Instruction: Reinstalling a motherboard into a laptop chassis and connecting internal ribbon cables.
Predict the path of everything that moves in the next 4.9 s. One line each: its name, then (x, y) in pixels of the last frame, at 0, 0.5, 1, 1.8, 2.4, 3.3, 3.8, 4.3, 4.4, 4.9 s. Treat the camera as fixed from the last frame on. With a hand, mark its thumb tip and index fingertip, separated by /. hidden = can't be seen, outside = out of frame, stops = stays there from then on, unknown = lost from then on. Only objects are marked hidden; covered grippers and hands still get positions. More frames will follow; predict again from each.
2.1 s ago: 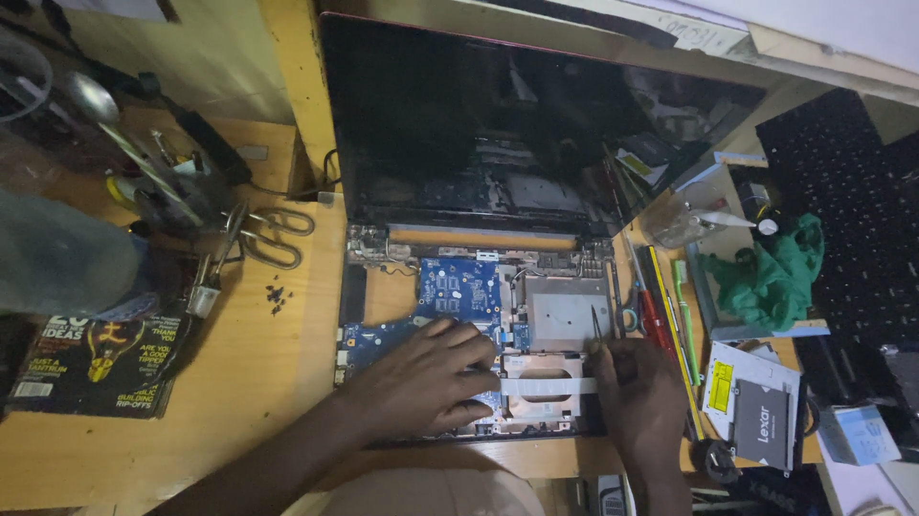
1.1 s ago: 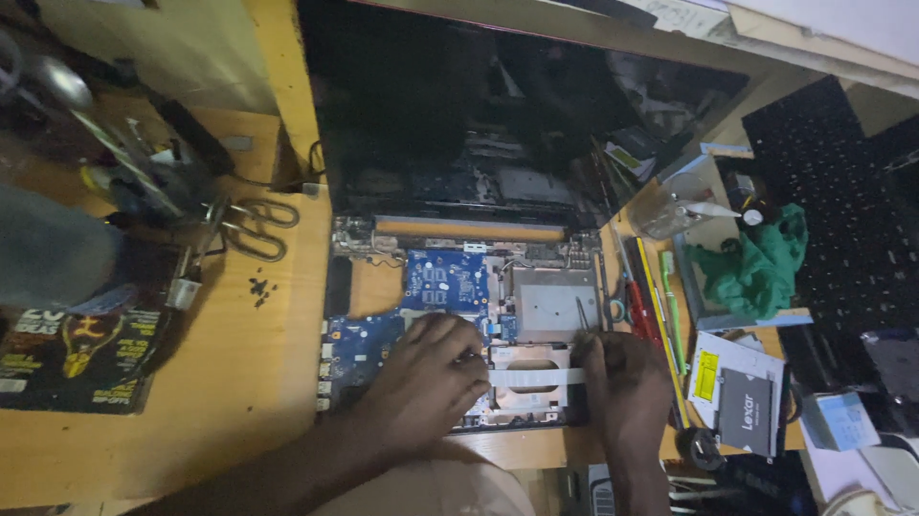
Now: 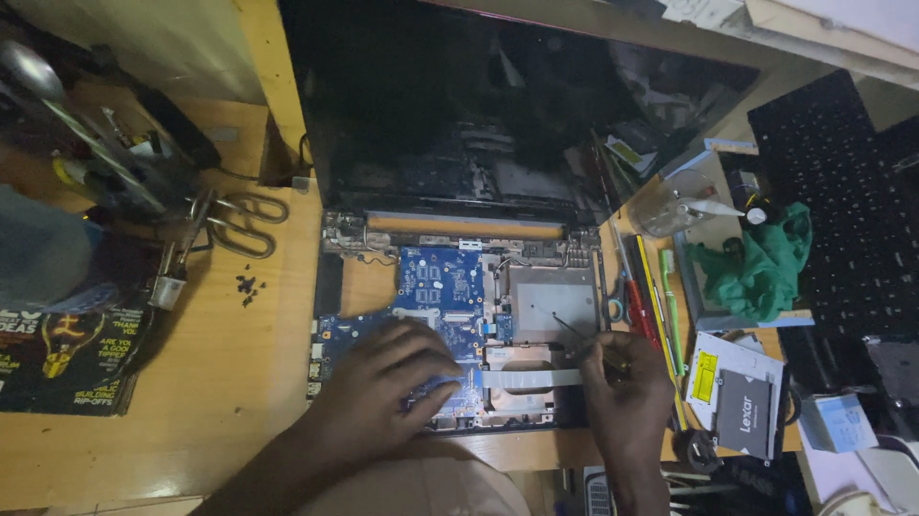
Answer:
small yellow-handled screwdriver: (586, 340) (565, 349) (478, 361) (482, 361) (446, 370) (330, 358) (318, 364) (299, 359) stops
left hand: (455, 392)/(460, 374) (417, 372)/(413, 328) (421, 352)/(422, 338) (425, 361)/(427, 349) (396, 385)/(378, 317) (317, 377)/(284, 315) (315, 373)/(273, 308) (319, 381)/(269, 305) stops
right hand: (596, 353)/(595, 344) (562, 352)/(561, 344) (483, 361)/(480, 357) (482, 365)/(480, 362) (445, 373)/(443, 367) (327, 369)/(318, 356) (324, 380)/(308, 365) (319, 375)/(311, 361) (302, 354)/(340, 358) (295, 353)/(332, 353)

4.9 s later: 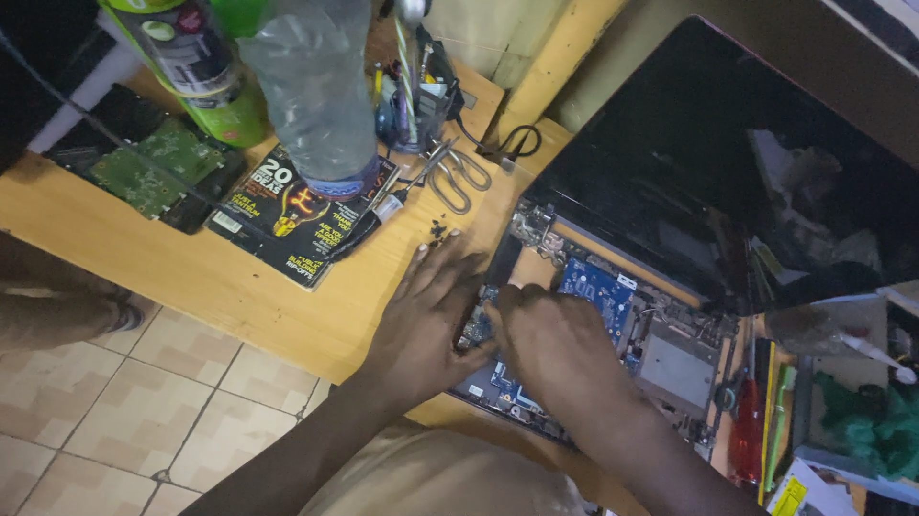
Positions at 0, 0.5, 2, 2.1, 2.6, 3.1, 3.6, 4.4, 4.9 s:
small yellow-handled screwdriver: (490, 312) (490, 313) (618, 462) (625, 465) (619, 465) (609, 460) stops
left hand: (500, 340)/(490, 261) (506, 341)/(496, 262) (573, 452)/(575, 433) (580, 449)/(572, 437) (573, 442)/(557, 442) (570, 446)/(557, 440) (569, 444)/(559, 440) (576, 438)/(594, 393) (567, 436)/(598, 363)
right hand: (488, 307)/(508, 321) (503, 322)/(508, 335) (628, 477)/(612, 455) (627, 472)/(617, 447) (626, 472)/(610, 461) (614, 485)/(606, 465) (614, 481)/(600, 453) (633, 470)/(603, 466) (628, 475)/(605, 466)

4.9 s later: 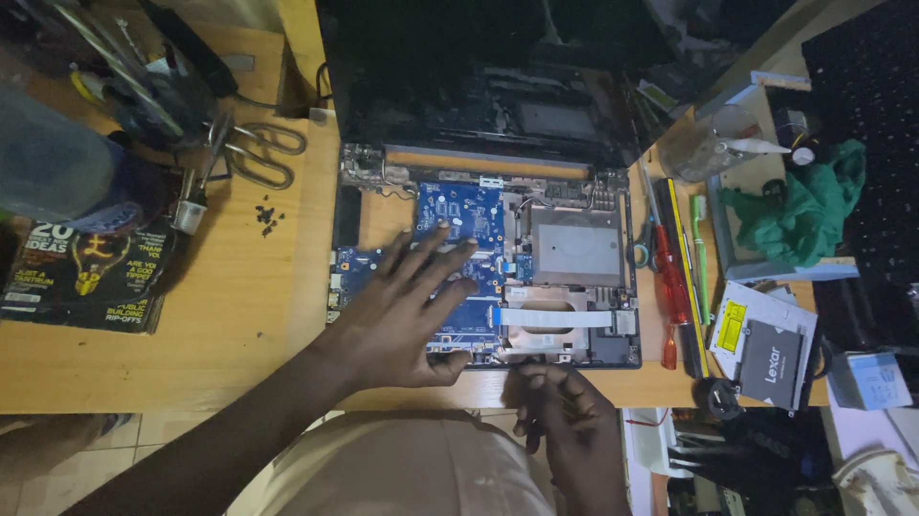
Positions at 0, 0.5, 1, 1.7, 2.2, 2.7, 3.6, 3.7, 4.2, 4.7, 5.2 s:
small yellow-handled screwdriver: (517, 368) (511, 371) (521, 370) (544, 355) (509, 346) (514, 348) (514, 359) (505, 365) (515, 369) (523, 368) (526, 364)
left hand: (467, 365)/(475, 280) (465, 364)/(476, 286) (463, 360)/(468, 303) (480, 363)/(484, 361) (484, 359)/(481, 353) (473, 375)/(496, 342) (484, 357)/(476, 335) (480, 362)/(476, 339) (483, 355)/(478, 345) (490, 365)/(482, 336) (490, 353)/(479, 334)
right hand: (539, 376)/(521, 375) (525, 374)/(506, 369) (534, 373)/(512, 372) (555, 368)/(537, 348) (495, 357)/(489, 351) (499, 360)/(495, 343) (503, 366)/(489, 351) (505, 373)/(492, 360) (511, 377)/(503, 353) (509, 370)/(500, 354) (514, 363)/(505, 347)

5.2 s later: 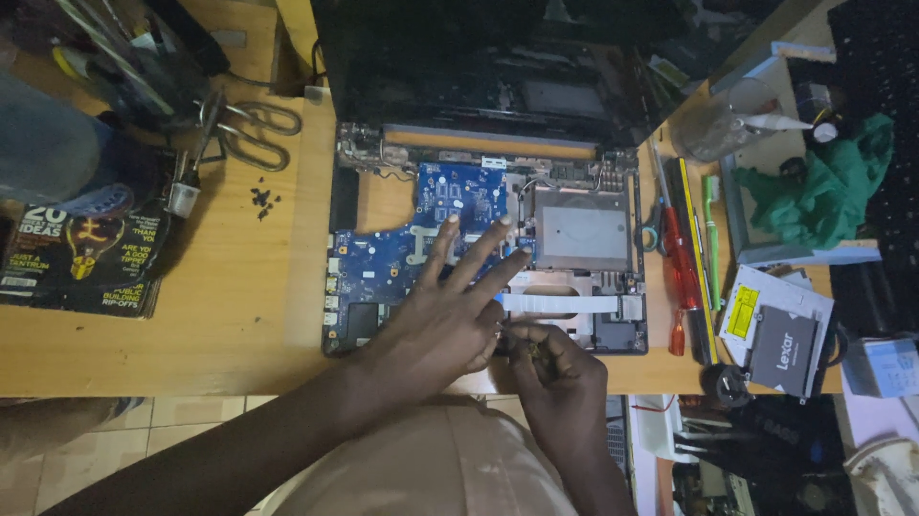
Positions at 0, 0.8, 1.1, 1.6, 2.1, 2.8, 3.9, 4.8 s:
small yellow-handled screwdriver: (528, 348) (592, 280) (591, 260) (598, 245) (547, 272) (533, 281) (516, 273) (522, 274)
left hand: (491, 338)/(480, 318) (463, 319)/(473, 282) (461, 312)/(470, 285) (478, 281)/(483, 253) (501, 269)/(503, 253) (483, 282)/(486, 265) (473, 271)/(476, 260) (475, 280)/(481, 253)
right hand: (516, 348)/(507, 331) (597, 295)/(600, 276) (606, 262)/(597, 254) (615, 249)/(604, 242) (566, 265)/(548, 272) (550, 278)/(535, 278) (525, 274)/(516, 264) (523, 282)/(518, 263)

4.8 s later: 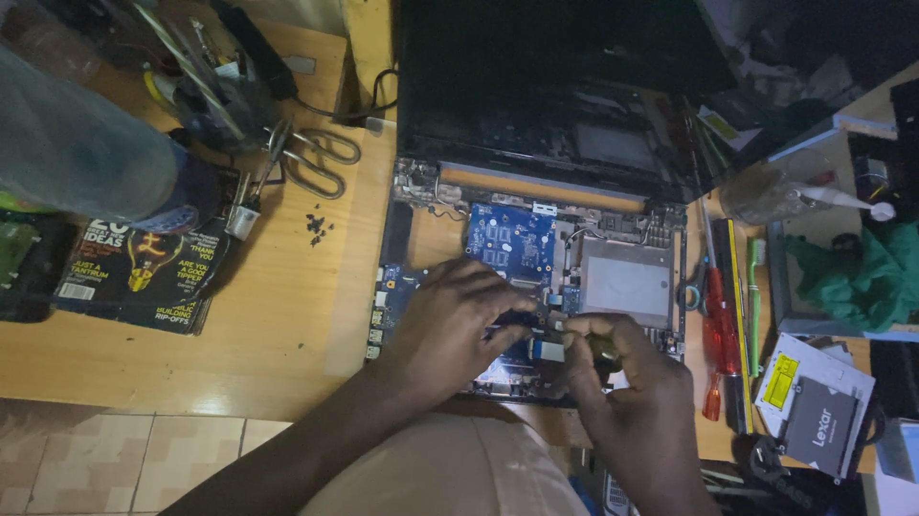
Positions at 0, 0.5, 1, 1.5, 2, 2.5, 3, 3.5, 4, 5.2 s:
small yellow-handled screwdriver: (577, 340) (615, 228) (601, 224) (597, 226) (582, 223) (574, 216) (575, 218) (581, 218) (573, 213) (653, 308)
left hand: (524, 334)/(532, 307) (557, 319)/(554, 275) (557, 320)/(556, 275) (554, 323)/(555, 276) (554, 323)/(555, 273) (552, 321)/(553, 272) (552, 318)/(551, 269) (556, 322)/(557, 272) (555, 324)/(556, 273) (503, 343)/(513, 288)
right hand: (579, 348)/(573, 327) (611, 230)/(608, 218) (586, 225)/(587, 212) (585, 224)/(584, 211) (583, 231)/(585, 209) (575, 239)/(592, 223) (581, 243)/(596, 222) (582, 245)/(596, 224) (557, 236)/(577, 235) (650, 309)/(646, 305)

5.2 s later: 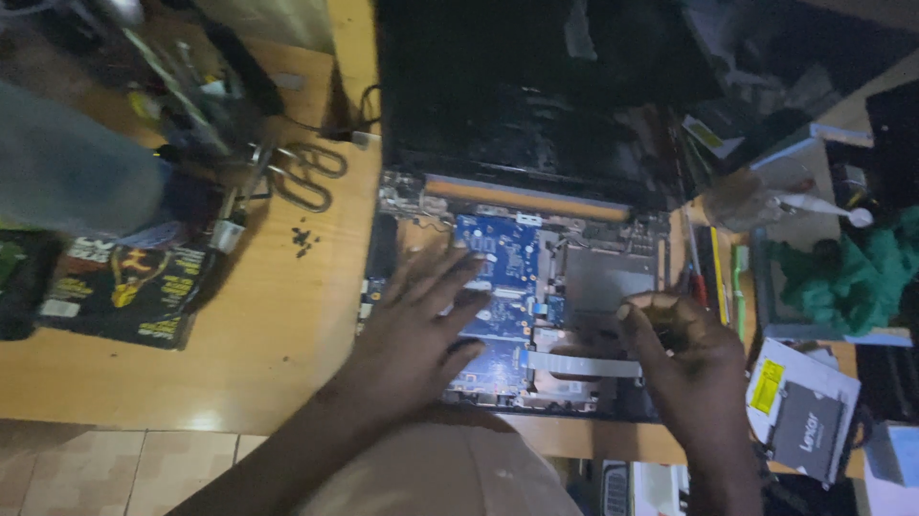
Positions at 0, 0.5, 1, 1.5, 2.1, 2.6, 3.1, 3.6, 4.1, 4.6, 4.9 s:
small yellow-handled screwdriver: (632, 314) (630, 328) (624, 332) (527, 359) (536, 363) (647, 342) (592, 349) (535, 359) (527, 378) (530, 408) (532, 418)
left hand: (485, 350)/(494, 295) (475, 358)/(477, 297) (471, 397)/(462, 293) (456, 396)/(448, 352) (466, 387)/(462, 342) (458, 380)/(458, 334) (486, 385)/(484, 335) (488, 377)/(482, 367) (486, 387)/(474, 378) (496, 413)/(482, 395) (500, 424)/(490, 412)
right hand: (629, 314)/(625, 310) (626, 325)/(625, 323) (619, 330)/(621, 325) (533, 355)/(526, 351) (538, 362)/(533, 353) (657, 333)/(648, 333) (611, 339)/(596, 345) (550, 347)/(537, 353) (540, 373)/(525, 374) (545, 406)/(525, 405) (549, 415)/(531, 420)

